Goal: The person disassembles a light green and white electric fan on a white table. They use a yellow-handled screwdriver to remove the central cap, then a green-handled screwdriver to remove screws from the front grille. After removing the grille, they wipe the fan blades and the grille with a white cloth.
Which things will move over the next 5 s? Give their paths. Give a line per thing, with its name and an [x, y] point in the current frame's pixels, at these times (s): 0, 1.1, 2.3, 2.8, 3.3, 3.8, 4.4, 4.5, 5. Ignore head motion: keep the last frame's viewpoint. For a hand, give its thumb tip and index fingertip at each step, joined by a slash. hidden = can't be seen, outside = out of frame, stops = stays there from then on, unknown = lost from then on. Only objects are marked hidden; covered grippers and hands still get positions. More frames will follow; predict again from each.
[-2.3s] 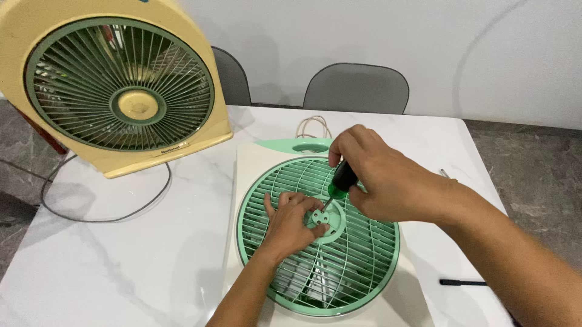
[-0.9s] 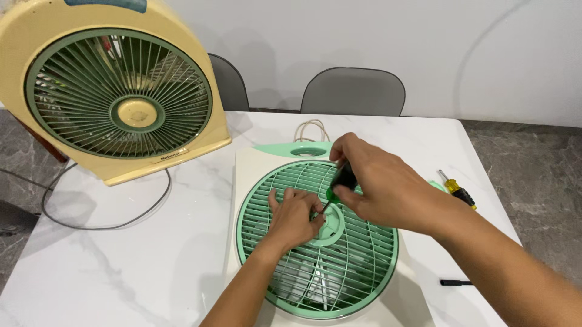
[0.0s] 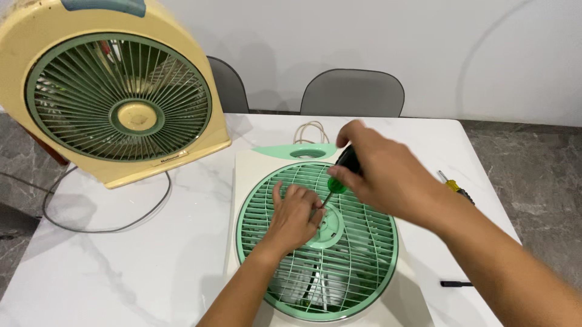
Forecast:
green and black handled screwdriver: [338, 181] [508, 194] [481, 161] [376, 194] [350, 197] [344, 199] [334, 203] [335, 204] [335, 209]
small metal screw: [320, 208] [434, 187] hidden hidden hidden hidden hidden hidden hidden
left hand: [323, 212]/[317, 208] [438, 190]/[438, 191] [408, 189]/[406, 190] [326, 244]/[313, 214] [328, 247]/[312, 215] stops
right hand: [332, 172]/[344, 146] [539, 186]/[547, 190] [513, 146]/[508, 149] [379, 179]/[390, 170] [348, 184]/[362, 175] [341, 186]/[355, 174] [324, 197]/[356, 179] [326, 194]/[365, 184] [325, 194]/[357, 195]

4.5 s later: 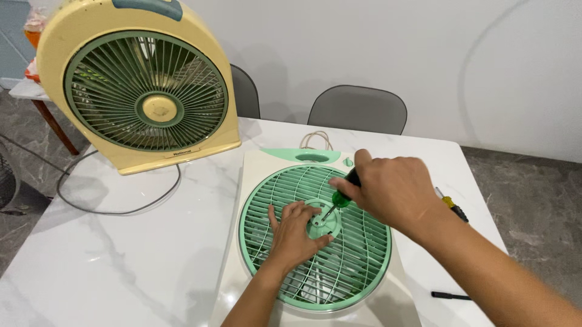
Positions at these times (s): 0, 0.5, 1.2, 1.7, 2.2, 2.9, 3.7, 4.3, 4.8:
green and black handled screwdriver: [343, 195] [342, 199] [323, 183] [325, 185] [328, 184] [339, 192] [327, 184] [339, 188] [358, 169]
left hand: [332, 242]/[319, 212] [330, 242]/[320, 212] [318, 241]/[320, 210] [317, 240]/[321, 212] [316, 241]/[319, 215] [314, 240]/[316, 214] [319, 222]/[314, 215] [321, 220]/[315, 212] [329, 201]/[324, 196]
right hand: [335, 186]/[372, 180] [335, 184]/[364, 188] [332, 188]/[314, 176] [325, 190]/[326, 164] [338, 189]/[328, 163] [349, 177]/[368, 171] [324, 183]/[334, 155] [342, 174]/[362, 161] [371, 152]/[386, 142]

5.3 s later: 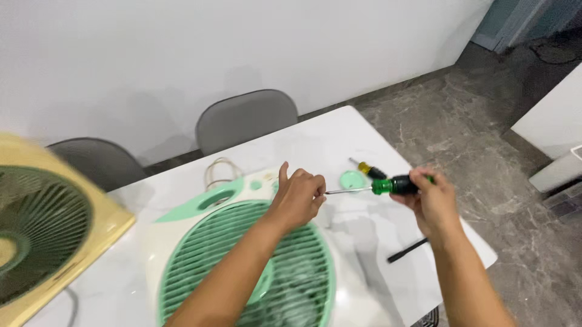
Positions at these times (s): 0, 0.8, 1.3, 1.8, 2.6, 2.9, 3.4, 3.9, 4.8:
green and black handled screwdriver: [383, 186] [431, 189] [388, 181] [288, 249] [250, 271] [235, 286] [234, 291] [219, 294] [217, 287]
left hand: [321, 199]/[319, 197] [355, 185]/[355, 185] [305, 209]/[307, 206] [257, 290]/[237, 265] [263, 297]/[243, 270] [262, 295]/[243, 270] [261, 296]/[241, 270] [260, 291]/[246, 274] [258, 293]/[242, 276]
right hand: [416, 173]/[413, 172] [458, 183]/[460, 184] [421, 167]/[422, 164] [300, 227]/[307, 209] [250, 261]/[257, 239] [227, 281]/[255, 259] [251, 289]/[211, 274] [223, 310]/[194, 278] [230, 292]/[200, 274]

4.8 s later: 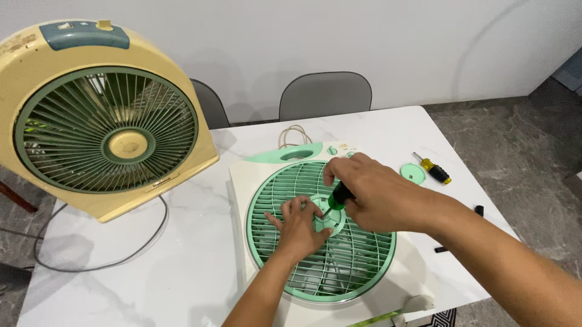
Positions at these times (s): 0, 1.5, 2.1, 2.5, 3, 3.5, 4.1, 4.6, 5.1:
green and black handled screwdriver: [337, 199] [338, 196] [340, 195] [341, 197] [336, 193] [334, 191] [355, 177] [480, 186] [485, 204]
small metal screw: hidden hidden hidden hidden hidden hidden [326, 198] [408, 168] hidden
left hand: [331, 235]/[319, 219] [333, 235]/[320, 222] [333, 234]/[319, 221] [331, 234]/[319, 223] [319, 227]/[316, 220] [320, 224]/[318, 220] [324, 199]/[323, 195] [407, 169]/[403, 166] [408, 181]/[407, 181]
right hand: [347, 206]/[326, 185] [344, 193]/[350, 171] [341, 198]/[339, 173] [340, 193]/[340, 170] [337, 202]/[338, 179] [335, 196]/[339, 167] [373, 184]/[371, 157] [524, 191]/[521, 193] [518, 213]/[519, 214]

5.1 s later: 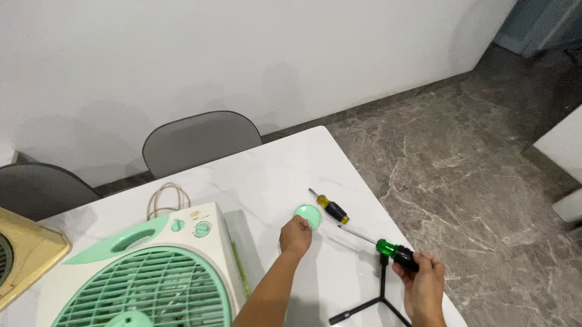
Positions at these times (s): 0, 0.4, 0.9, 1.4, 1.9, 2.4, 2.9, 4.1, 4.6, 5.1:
green and black handled screwdriver: [387, 248] [381, 241] [268, 271] outside outside outside outside outside outside outside
left hand: [308, 228]/[306, 228] [309, 229]/[309, 225] [164, 309]/[165, 300] outside outside outside outside outside outside outside
right hand: [418, 257]/[421, 257] [413, 245]/[416, 244] [304, 264]/[309, 247] outside outside outside outside outside outside outside

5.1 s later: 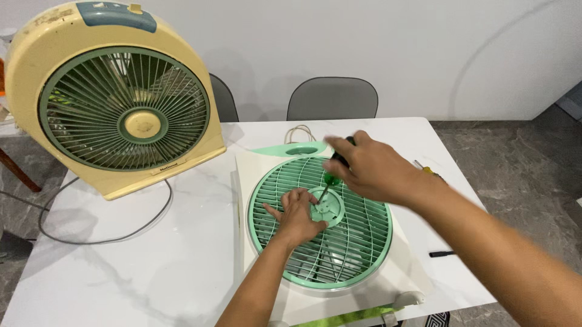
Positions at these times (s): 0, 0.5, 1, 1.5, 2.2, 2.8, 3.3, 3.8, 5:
green and black handled screwdriver: [334, 175] [333, 179] [339, 182] [339, 183] [347, 181] [359, 170] [445, 168] [485, 204] [393, 209]
small metal screw: hidden hidden hidden hidden [317, 201] [314, 187] hidden hidden hidden
left hand: [328, 228]/[314, 204] [326, 227]/[312, 203] [325, 227]/[314, 205] [323, 218]/[313, 202] [319, 204]/[316, 201] [316, 190]/[310, 186] [383, 177]/[378, 175] [424, 181]/[424, 178] [381, 184]/[377, 180]
right hand: [329, 163]/[333, 142] [333, 164]/[341, 154] [344, 163]/[348, 150] [338, 173]/[346, 156] [358, 185]/[351, 167] [374, 172]/[372, 161] [477, 177]/[468, 174] [497, 217]/[484, 217] [402, 222]/[399, 212]

